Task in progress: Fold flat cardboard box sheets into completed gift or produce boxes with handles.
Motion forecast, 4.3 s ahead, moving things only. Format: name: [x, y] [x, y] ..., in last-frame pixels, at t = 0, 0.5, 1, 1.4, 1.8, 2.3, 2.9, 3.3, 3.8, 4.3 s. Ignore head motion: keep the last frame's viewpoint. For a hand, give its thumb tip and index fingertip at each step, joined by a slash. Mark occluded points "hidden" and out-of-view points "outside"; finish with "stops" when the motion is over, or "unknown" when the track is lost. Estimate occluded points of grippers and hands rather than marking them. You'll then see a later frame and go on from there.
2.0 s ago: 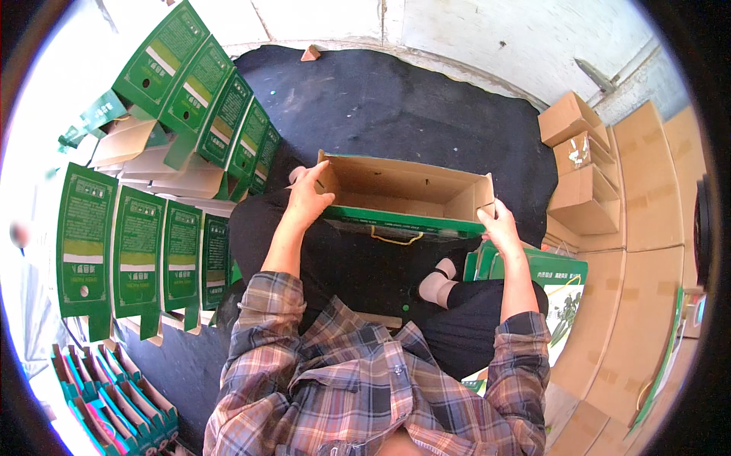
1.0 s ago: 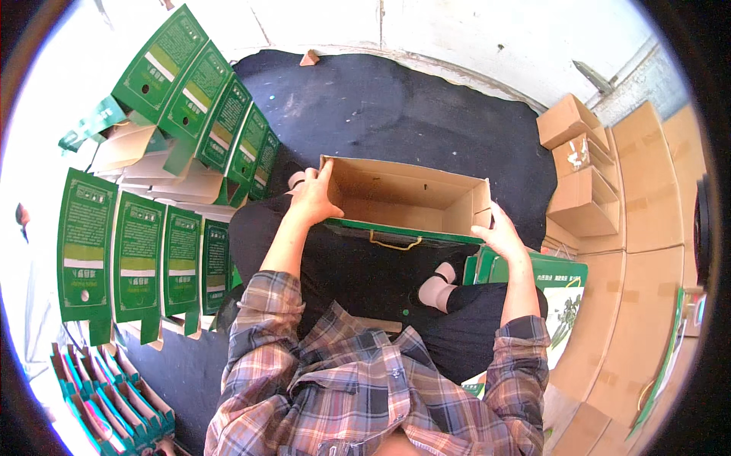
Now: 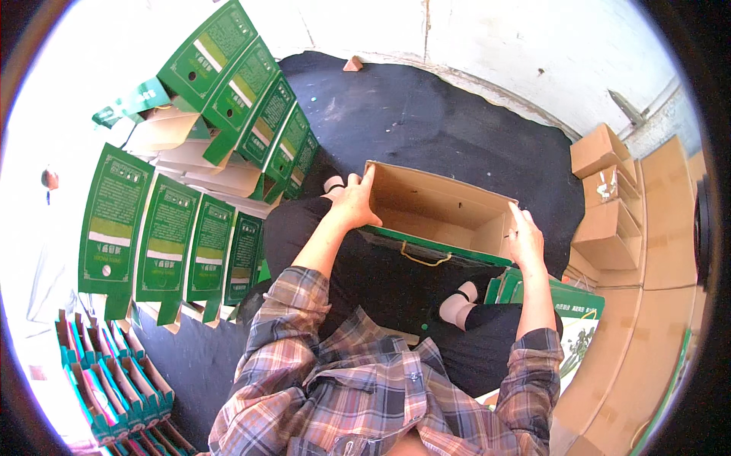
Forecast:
stack of folded green boxes: [169, 242] [169, 242] [169, 242] [169, 242] [169, 242] [169, 242] [169, 242] [177, 237] [175, 259] [163, 264]
left hand: [377, 226]/[371, 165] [384, 232]/[388, 169] [390, 221]/[384, 187] [393, 226]/[393, 205] [385, 238]/[397, 208] [394, 228]/[402, 205] [250, 240]/[243, 231] [275, 271]/[268, 265] [277, 280]/[267, 269] [256, 277]/[247, 270]
right hand: [515, 233]/[515, 205] [483, 235]/[491, 200] [496, 215]/[500, 205] [480, 265]/[485, 227] [482, 261]/[482, 227] [484, 262]/[484, 222] [481, 259]/[479, 220] [481, 264]/[480, 225] stops

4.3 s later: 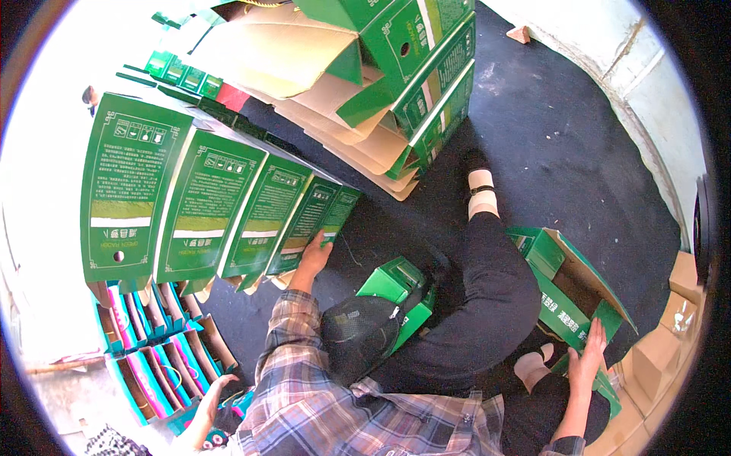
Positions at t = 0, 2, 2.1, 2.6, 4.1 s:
green and white radish gift box: [568, 294] [567, 293] [565, 292] [563, 293] [581, 265]
stack of folded green boxes: [383, 85] [386, 59] [370, 64] [340, 68] [313, 43]
left hand: [331, 244]/[322, 231] [453, 151]/[437, 123] [441, 139]/[424, 114] [407, 115]/[381, 91] [564, 279]/[578, 258]
right hand: [576, 354]/[598, 319] [572, 348]/[590, 323] [569, 349]/[589, 323] [572, 352]/[591, 328] [600, 318]/[617, 291]

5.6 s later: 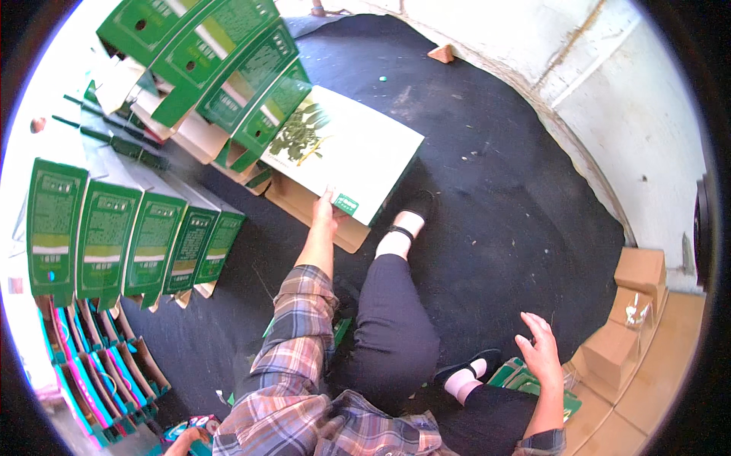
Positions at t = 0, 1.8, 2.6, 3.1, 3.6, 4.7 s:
green and white radish gift box: hidden [512, 436] [523, 449] [590, 449] [627, 339] [516, 310]
right hand: [519, 341]/[525, 316] [455, 430]/[453, 425] outside outside unknown

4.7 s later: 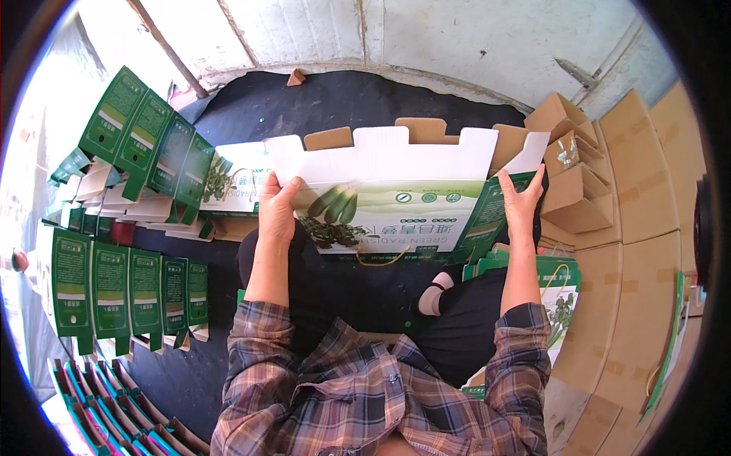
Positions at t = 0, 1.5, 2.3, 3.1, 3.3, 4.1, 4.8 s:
green and white radish gift box: [400, 194] [399, 191] [400, 196] [395, 202] [401, 202] [397, 218] [392, 256]
left hand: [296, 180]/[289, 163] [305, 190]/[304, 186] [335, 206]/[308, 168] [337, 208]/[327, 169] [338, 208]/[347, 191] [355, 200]/[343, 167] [312, 190]/[320, 201]
right hand: [499, 172]/[543, 166] [496, 184]/[495, 160] [497, 184]/[501, 161] [468, 197]/[463, 170] [459, 204]/[456, 179] [455, 219]/[465, 192] [476, 214]/[465, 228]

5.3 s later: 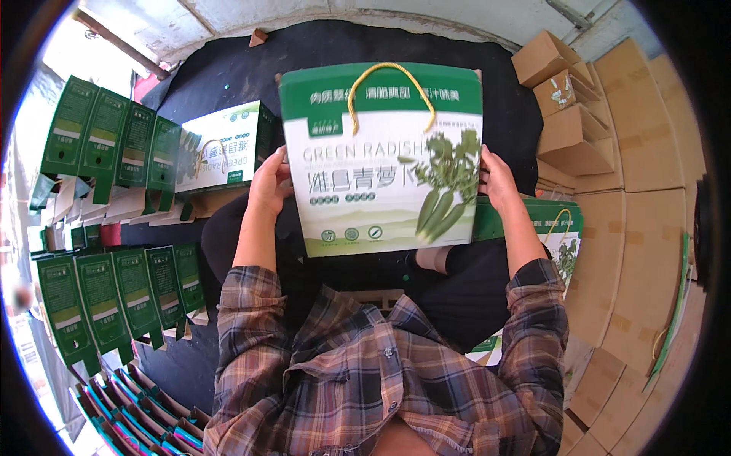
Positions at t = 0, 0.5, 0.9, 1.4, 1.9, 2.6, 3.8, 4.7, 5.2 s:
green and white radish gift box: [383, 160] [380, 162] [378, 162] [380, 163] [386, 164] [384, 165] [380, 161] [258, 62] [208, 146]
left hand: [287, 155]/[291, 151] [289, 155]/[295, 160] [309, 172]/[293, 153] [310, 182]/[291, 135] [325, 182]/[321, 129] [329, 168]/[315, 145] [367, 179]/[370, 158] [249, 89]/[255, 96] [210, 172]/[221, 172]
right hand: [483, 150]/[474, 155] [466, 167]/[459, 165] [474, 158]/[467, 160] [459, 189]/[463, 155] [454, 183]/[464, 152] [456, 160]/[459, 151] [447, 197]/[440, 154] [460, 149]/[456, 126] [441, 167]/[434, 142]

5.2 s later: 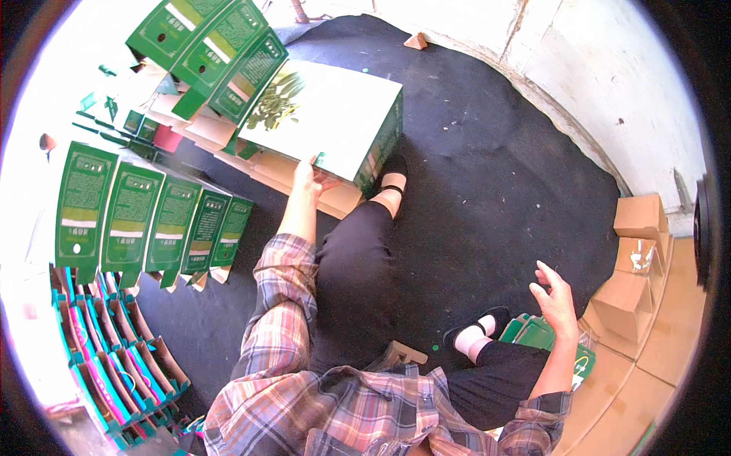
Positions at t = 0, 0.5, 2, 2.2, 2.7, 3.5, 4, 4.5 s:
green and white radish gift box: [326, 123] [325, 118] [323, 108] stops
flat green and white box sheet: [546, 342] [546, 342] [546, 342] [546, 342] [568, 416] [593, 454] outside [654, 377]
left hand: [314, 150]/[323, 155] [310, 143]/[316, 151] [442, 289]/[458, 263] [436, 287]/[453, 262] [438, 286]/[455, 261] [426, 275]/[444, 251] [425, 273]/[445, 248] [442, 255]/[459, 227]
right hand: [534, 288]/[540, 262] [528, 293]/[534, 264] [523, 388]/[520, 384] [479, 385]/[472, 380] [469, 401]/[464, 393] [515, 443]/[515, 436] outside/[536, 451] [606, 444]/[615, 439]

